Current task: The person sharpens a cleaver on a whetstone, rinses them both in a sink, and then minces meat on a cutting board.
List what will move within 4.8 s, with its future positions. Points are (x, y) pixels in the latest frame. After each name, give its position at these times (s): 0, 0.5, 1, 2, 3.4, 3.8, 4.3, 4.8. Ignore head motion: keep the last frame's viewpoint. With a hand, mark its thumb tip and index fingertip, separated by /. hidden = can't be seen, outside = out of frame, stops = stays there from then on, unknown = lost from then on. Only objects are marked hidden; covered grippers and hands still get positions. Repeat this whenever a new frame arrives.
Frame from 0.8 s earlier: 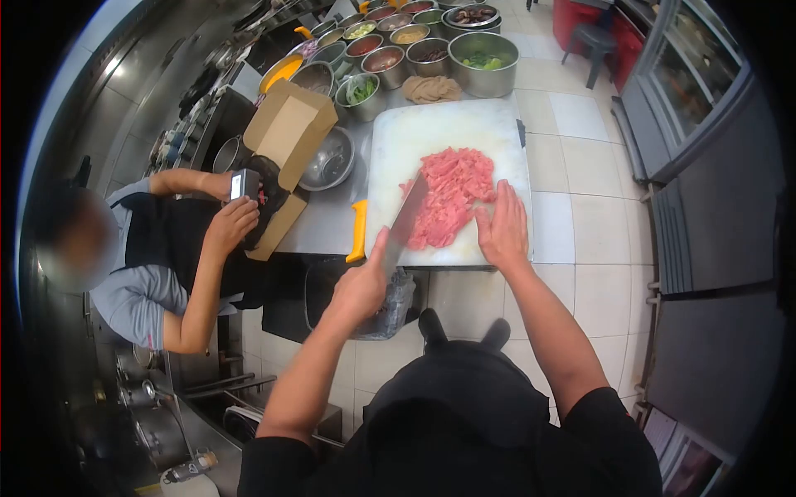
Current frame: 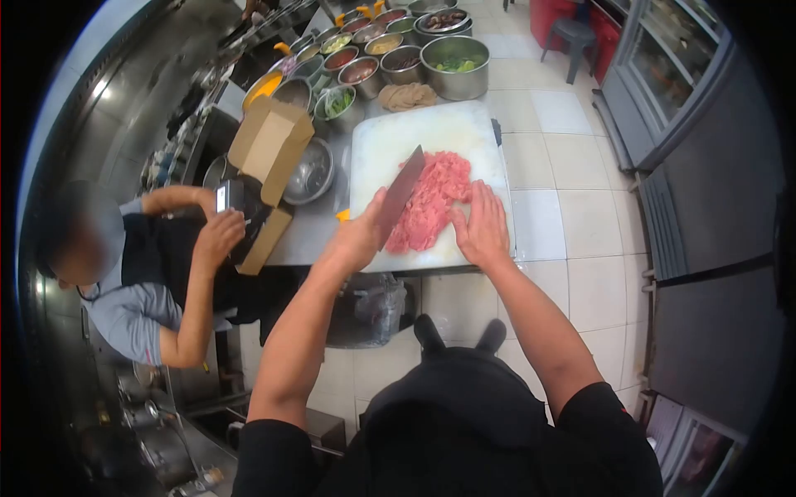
steel cleaver: (400, 195) (411, 184) (409, 181) (345, 235) (352, 132) (365, 145) (389, 199) (377, 173)
left hand: (371, 229)/(376, 187) (383, 227)/(390, 184) (384, 223)/(390, 184) (343, 277)/(327, 249) (343, 222)/(326, 171) (351, 228)/(342, 180) (370, 259)/(383, 211) (360, 242)/(357, 187)
right hand: (451, 211)/(477, 183) (452, 212)/(478, 184) (455, 213)/(483, 184) (405, 220)/(398, 184) (449, 210)/(467, 186) (451, 216)/(474, 187) (450, 222)/(475, 188) (451, 223)/(479, 186)

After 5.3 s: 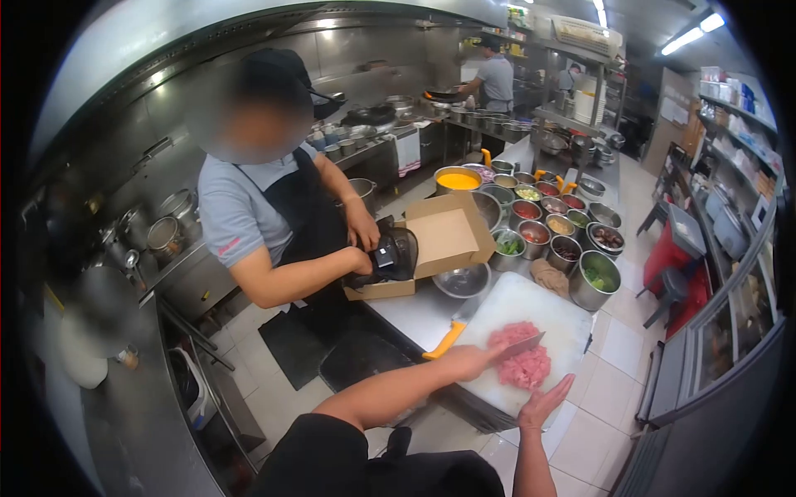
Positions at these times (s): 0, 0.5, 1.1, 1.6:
steel cleaver: (517, 348) (535, 320) (521, 346) (528, 313)
left hand: (478, 363)/(507, 341) (489, 348)/(516, 316) (488, 355)/(510, 333) (494, 334)/(504, 311)

